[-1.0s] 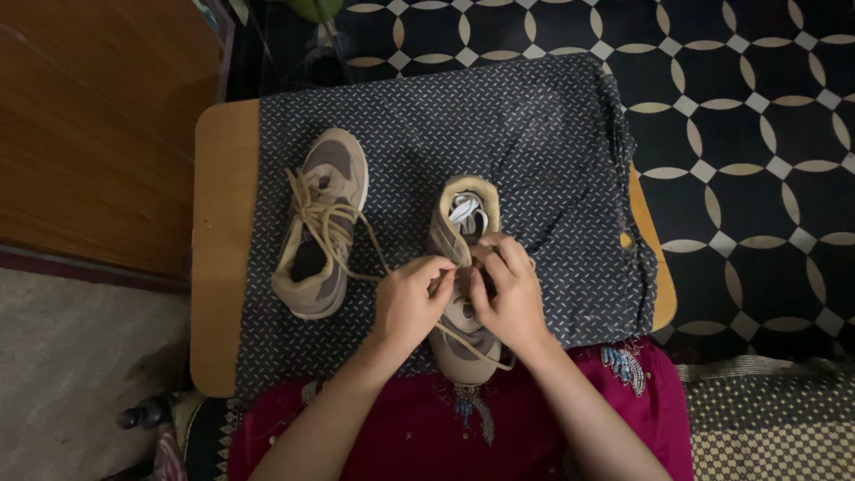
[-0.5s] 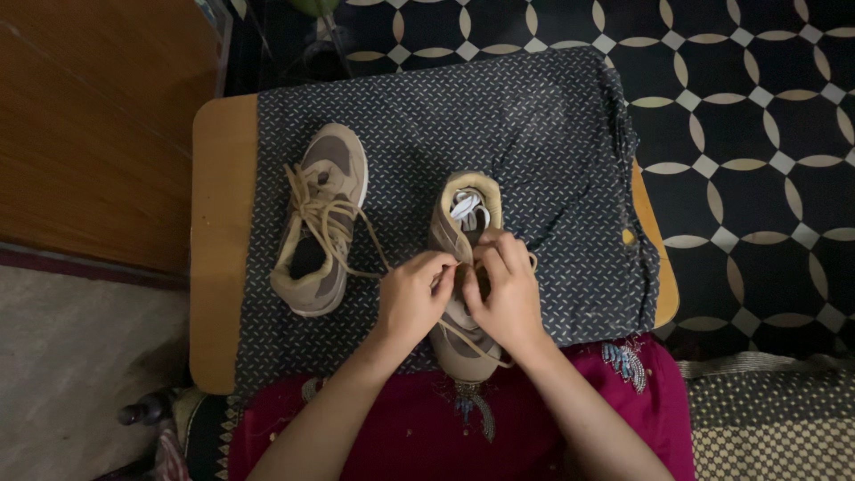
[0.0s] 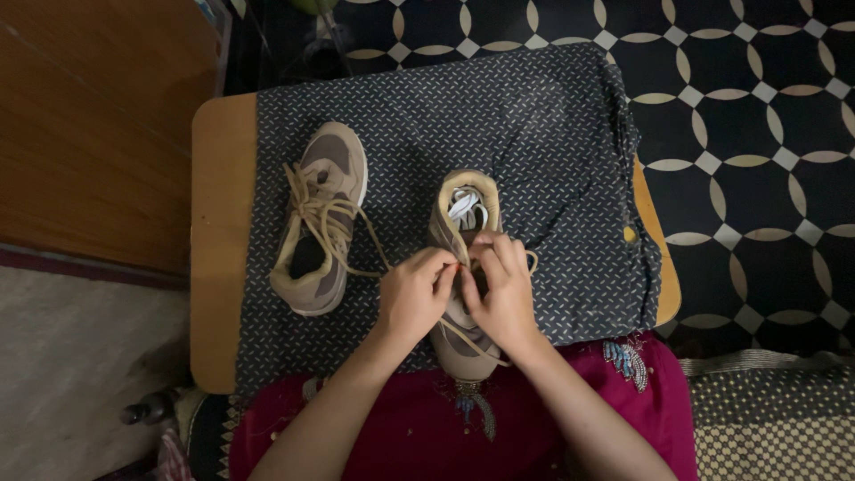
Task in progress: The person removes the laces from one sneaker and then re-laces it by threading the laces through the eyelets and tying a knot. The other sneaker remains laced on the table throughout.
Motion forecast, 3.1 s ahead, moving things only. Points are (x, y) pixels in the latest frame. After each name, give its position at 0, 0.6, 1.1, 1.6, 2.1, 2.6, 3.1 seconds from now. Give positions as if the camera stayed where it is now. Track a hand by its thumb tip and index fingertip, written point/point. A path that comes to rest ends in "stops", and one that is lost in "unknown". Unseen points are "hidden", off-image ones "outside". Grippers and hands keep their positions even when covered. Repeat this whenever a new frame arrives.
left hand: (454, 264)/(451, 262) (449, 270)/(443, 265) (459, 265)/(451, 263) (466, 266)/(467, 242) (452, 261)/(436, 273) (456, 268)/(448, 267) (456, 266)/(445, 271)
right hand: (464, 273)/(470, 251) (474, 273)/(472, 254) (467, 283)/(469, 251) (480, 265)/(475, 248) (477, 269)/(471, 251) (467, 274)/(464, 260) (465, 272)/(467, 262)

